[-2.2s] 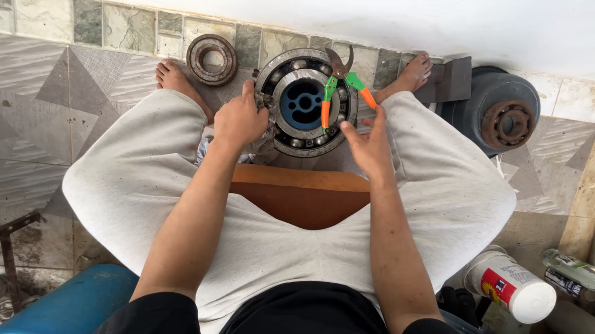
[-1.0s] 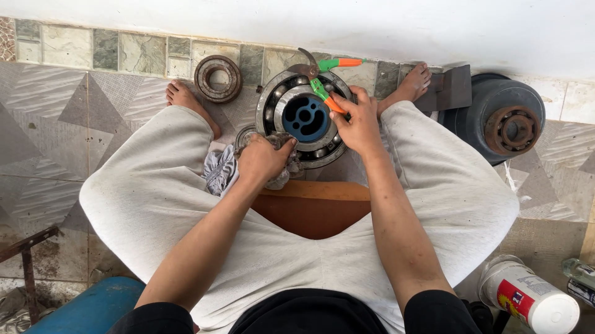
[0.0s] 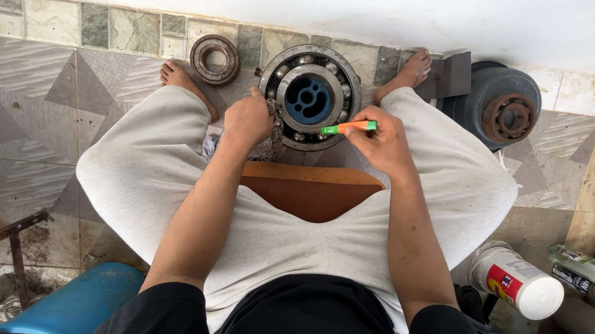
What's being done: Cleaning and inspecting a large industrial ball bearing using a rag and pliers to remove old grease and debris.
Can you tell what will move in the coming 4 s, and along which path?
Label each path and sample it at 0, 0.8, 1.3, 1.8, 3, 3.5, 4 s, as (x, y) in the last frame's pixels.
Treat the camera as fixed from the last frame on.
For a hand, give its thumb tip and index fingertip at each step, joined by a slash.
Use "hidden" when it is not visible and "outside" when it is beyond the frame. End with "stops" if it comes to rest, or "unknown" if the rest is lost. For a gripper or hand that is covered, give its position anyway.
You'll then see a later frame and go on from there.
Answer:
green and orange pruning shears: (340, 130) (333, 112) (320, 121) (327, 115) (353, 119) (361, 115) (330, 125)
dirty gray rag: (268, 141) (267, 140) (267, 140) (267, 139) (305, 145) (281, 131) (264, 134)
left hand: (268, 111)/(252, 89) (266, 114)/(251, 90) (265, 114)/(251, 89) (267, 112)/(250, 89) (324, 116)/(309, 136) (280, 95)/(280, 80) (257, 105)/(247, 76)
right hand: (345, 126)/(351, 127) (315, 114)/(324, 122) (303, 129)/(317, 134) (309, 119)/(321, 130) (352, 95)/(345, 116) (357, 96)/(355, 117) (314, 132)/(327, 134)

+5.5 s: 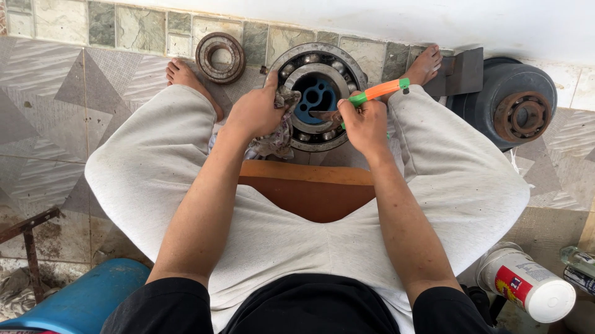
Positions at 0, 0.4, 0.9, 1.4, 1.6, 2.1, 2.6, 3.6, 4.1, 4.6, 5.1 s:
green and orange pruning shears: (353, 106) (356, 111) (357, 126) (326, 162) (327, 156) (332, 154) (326, 156) (333, 142) (332, 138) (331, 145) (363, 127)
dirty gray rag: (275, 132) (303, 140) (272, 130) (274, 131) (274, 131) (275, 131) (276, 131) (275, 133) (275, 133) (275, 132) (314, 139)
left hand: (287, 106)/(272, 72) (324, 114)/(331, 90) (259, 101)/(258, 73) (269, 105)/(257, 78) (268, 103)/(257, 77) (266, 102)/(259, 76) (268, 105)/(259, 78) (268, 104)/(258, 78) (265, 104)/(259, 78) (263, 102)/(258, 76) (330, 127)/(330, 104)
right hand: (344, 100)/(348, 116) (355, 93)/(350, 110) (339, 131)/(339, 119) (336, 161)/(329, 146) (334, 151)/(326, 142) (332, 148)/(330, 141) (338, 151)/(333, 143) (339, 148)/(332, 141) (324, 136)/(325, 158) (326, 142)/(318, 147) (356, 124)/(348, 133)

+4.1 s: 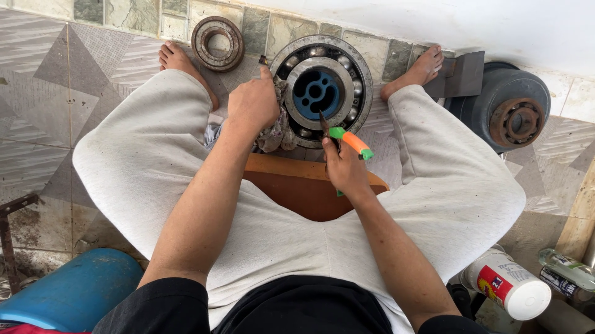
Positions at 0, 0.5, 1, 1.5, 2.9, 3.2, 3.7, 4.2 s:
green and orange pruning shears: (336, 137) (334, 144) (370, 129) (371, 129) (341, 115) (355, 110) (365, 116) (343, 129)
dirty gray rag: (275, 128) (276, 127) (319, 138) (321, 138) (272, 127) (279, 117) (309, 128) (273, 127)
left hand: (267, 97)/(262, 70) (264, 95)/(261, 68) (337, 127)/(337, 103) (341, 120)/(344, 99) (268, 101)/(255, 76) (283, 93)/(273, 62) (322, 115)/(331, 93) (269, 104)/(257, 75)
right hand: (328, 136)/(327, 158) (329, 142)/(321, 146) (363, 125)/(354, 133) (360, 126)/(354, 136) (328, 126)/(335, 132) (338, 120)/(338, 122) (349, 120)/(348, 122) (335, 140)/(339, 141)

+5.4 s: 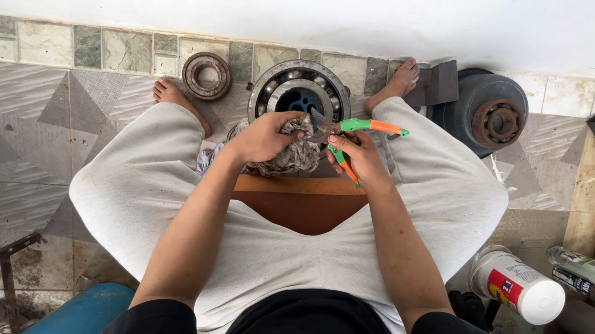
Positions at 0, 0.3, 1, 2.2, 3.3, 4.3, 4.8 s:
green and orange pruning shears: (345, 135) (327, 146) (323, 137) (332, 137) (340, 118) stops
dirty gray rag: (293, 151) (265, 159) (270, 160) (275, 155) (276, 157) (307, 171) (303, 156)
left hand: (303, 131)/(305, 114) (263, 140)/(261, 127) (268, 142)/(271, 127) (289, 134)/(285, 123) (274, 142)/(281, 129) (297, 172)/(301, 158) (304, 164)/(304, 113)
right hand: (331, 136)/(326, 136) (323, 157)/(328, 151) (316, 147)/(316, 148) (316, 145)/(318, 150) (340, 131)/(343, 105) (321, 155)/(321, 156) (322, 143)/(317, 140)

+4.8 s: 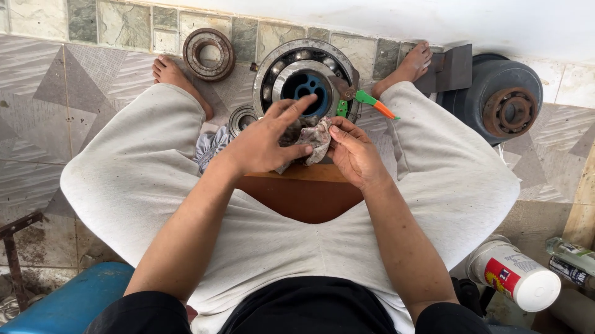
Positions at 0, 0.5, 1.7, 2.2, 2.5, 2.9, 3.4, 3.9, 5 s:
green and orange pruning shears: (351, 100) (350, 101) (327, 105) (341, 137) (351, 134) (350, 131) (331, 130) (324, 124) (332, 122)
dirty gray rag: (311, 141) (296, 161) (286, 142) (298, 149) (308, 144) (315, 131) (312, 149) (312, 149) (317, 149)
left hand: (312, 150)/(313, 95) (289, 157)/(282, 160) (295, 95)/(287, 118) (317, 122)/(299, 135) (324, 121)/(317, 136) (326, 164)/(329, 135) (316, 199)/(323, 163) (310, 194)/(321, 159) (311, 194)/(325, 163)
right hand: (331, 128)/(325, 125) (342, 118)/(357, 124) (334, 140)/(332, 126) (330, 133)/(316, 116) (341, 127)/(336, 101) (326, 132)/(337, 103) (321, 140)/(326, 138) (318, 140)/(326, 131) (323, 138)/(329, 138)

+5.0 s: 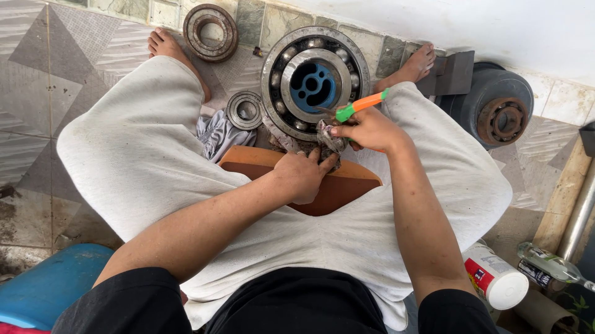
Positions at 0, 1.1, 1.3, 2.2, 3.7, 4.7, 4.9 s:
green and orange pruning shears: (344, 115) (330, 112) (331, 112) (397, 135) (381, 129) (356, 129) (356, 125)
dirty gray rag: (325, 141) (322, 141) (319, 141) (344, 148) (306, 166) (316, 138) (318, 133)
left hand: (316, 186)/(331, 156) (311, 183)/(331, 159) (313, 183)/(331, 158) (322, 128)/(324, 123) (303, 172)/(298, 171) (322, 127)/(317, 114) (325, 121)/(320, 109)
right hand: (333, 130)/(339, 130) (321, 132)/(323, 125) (321, 133)/(319, 122) (378, 140)/(377, 135) (366, 127)/(366, 124) (344, 129)/(339, 118) (345, 126)/(346, 109)

